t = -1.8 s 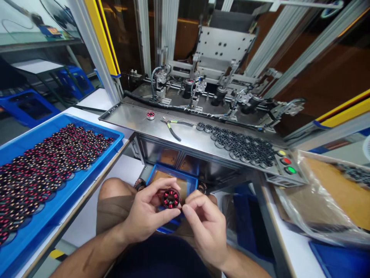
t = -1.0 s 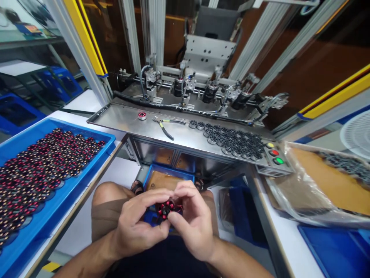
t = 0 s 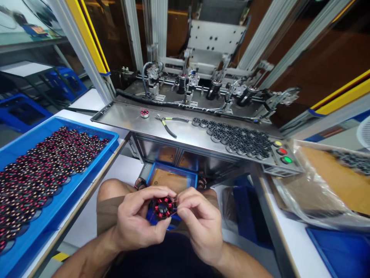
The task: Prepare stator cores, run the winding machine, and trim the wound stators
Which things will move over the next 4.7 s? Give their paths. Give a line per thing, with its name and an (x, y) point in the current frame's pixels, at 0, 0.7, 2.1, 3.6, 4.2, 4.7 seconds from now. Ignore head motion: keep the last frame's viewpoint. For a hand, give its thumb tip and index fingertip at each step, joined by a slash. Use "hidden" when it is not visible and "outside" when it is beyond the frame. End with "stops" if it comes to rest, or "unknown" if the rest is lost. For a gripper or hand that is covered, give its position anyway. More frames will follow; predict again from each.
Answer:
red-wound stator: (164, 208) (162, 210) (173, 211) (178, 204) (180, 204) (179, 207)
left hand: (167, 213)/(168, 194) (167, 219)/(171, 196) (182, 226)/(173, 201) (172, 216)/(178, 204) (176, 217)/(175, 192) (171, 207)/(185, 208)
right hand: (178, 207)/(179, 214) (181, 216)/(177, 219) (193, 217)/(186, 217) (194, 212)/(188, 212) (188, 195)/(187, 210) (194, 210)/(187, 212)

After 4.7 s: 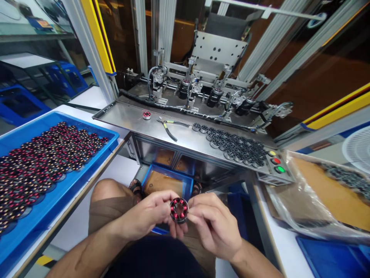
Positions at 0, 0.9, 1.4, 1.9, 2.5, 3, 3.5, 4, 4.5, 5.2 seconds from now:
red-wound stator: (179, 209) (180, 206) (179, 203) (176, 217) (176, 207) (180, 206) (177, 192) (188, 202) (180, 201) (182, 209)
left hand: (171, 209)/(184, 211) (177, 229)/(175, 197) (173, 219)/(183, 199) (170, 218)/(186, 221) (175, 211)/(185, 204) (180, 221)/(180, 199) (175, 209)/(173, 190) (181, 224)/(177, 178) (181, 215)/(187, 188) (171, 215)/(190, 195)

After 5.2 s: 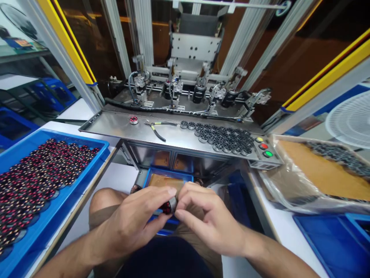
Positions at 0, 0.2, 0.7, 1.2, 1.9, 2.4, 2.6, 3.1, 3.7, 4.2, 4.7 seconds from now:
red-wound stator: (169, 205) (167, 215) (146, 197) (117, 201) (111, 194) (136, 190) (143, 195) (143, 196) (143, 198) (144, 199) (146, 203)
green-and-black cutting pliers: (155, 127) (155, 127) (155, 127) (155, 127) (163, 126) (170, 220) (168, 220) (169, 219) (164, 222) stops
left hand: (162, 213)/(173, 191) (160, 224)/(175, 208) (149, 205)/(150, 187) (122, 208)/(122, 189) (117, 200)/(107, 186) (139, 200)/(134, 182) (145, 203)/(142, 185) (146, 206)/(143, 188) (142, 205)/(143, 194) (144, 206)/(145, 195) (143, 212)/(146, 200)
right hand: (180, 213)/(184, 219) (185, 207)/(182, 215) (156, 224)/(155, 210) (153, 174)/(156, 177) (165, 129)/(166, 125) (167, 247)/(163, 212) (172, 239)/(162, 204) (175, 232)/(162, 208) (170, 237)/(157, 206) (172, 235)/(159, 207) (172, 235)/(160, 204)

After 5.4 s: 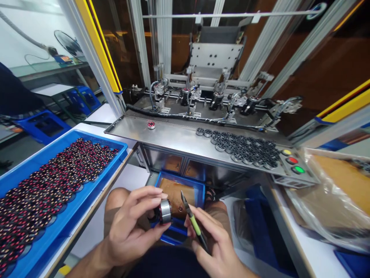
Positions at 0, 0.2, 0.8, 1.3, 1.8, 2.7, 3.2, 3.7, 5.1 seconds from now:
red-wound stator: (164, 211) (164, 209) (163, 209) (164, 208) (164, 207) (143, 203) (67, 201) (83, 186) hidden
red-wound stator: (151, 125) (151, 125) (151, 125) (151, 125) (151, 125) (151, 125) (151, 125) (151, 125) (147, 178)
green-and-black cutting pliers: (193, 220) (198, 229) (188, 238) (188, 235) (196, 217) (176, 145) (172, 129) (171, 130) (170, 132)
left hand: (161, 221)/(160, 201) (162, 216)/(170, 206) (160, 216)/(163, 204) (161, 215)/(163, 202) (159, 215)/(166, 207) (132, 210)/(141, 179) (76, 205)/(70, 192) (88, 188)/(88, 181) (150, 183)/(140, 162)
right hand: (195, 239)/(188, 206) (202, 258)/(193, 216) outside/(181, 227) (197, 272)/(178, 223) (202, 250)/(189, 211) unknown

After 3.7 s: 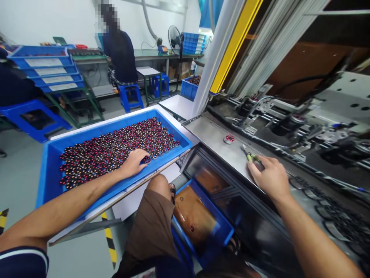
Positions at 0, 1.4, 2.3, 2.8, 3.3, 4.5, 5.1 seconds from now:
red-wound stator: (229, 140) (246, 223) outside (271, 274) outside outside outside
green-and-black cutting pliers: (252, 158) (267, 168) stops
left hand: (148, 164)/(150, 158) (240, 227)/(253, 202) outside outside/(279, 236) outside/(299, 266) outside/(290, 277) outside
right hand: (250, 162)/(253, 158) (275, 198)/(264, 192) outside outside outside outside outside

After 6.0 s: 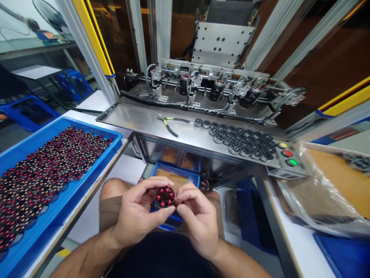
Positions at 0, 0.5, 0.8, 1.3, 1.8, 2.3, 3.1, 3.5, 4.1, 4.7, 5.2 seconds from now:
red-wound stator: (165, 198) (168, 204) (164, 204) (166, 206) (171, 214) (173, 212) (176, 196) (177, 200) (179, 201) (179, 201) (180, 210)
left hand: (173, 207)/(169, 185) (172, 214)/(172, 191) (170, 212)/(172, 189) (171, 212)/(172, 191) (177, 231)/(183, 202) (183, 228)/(176, 197) (169, 204)/(183, 190) (162, 210)/(169, 206) (173, 217)/(177, 200) (175, 213)/(172, 190) (172, 205)/(185, 207)
right hand: (180, 208)/(180, 203) (183, 203)/(182, 208) (185, 205)/(182, 205) (181, 217)/(176, 217) (178, 236)/(173, 220) (191, 222)/(186, 220) (191, 200)/(187, 206) (193, 196)/(189, 205) (195, 204)/(191, 210) (186, 190)/(185, 204) (194, 211)/(188, 214)

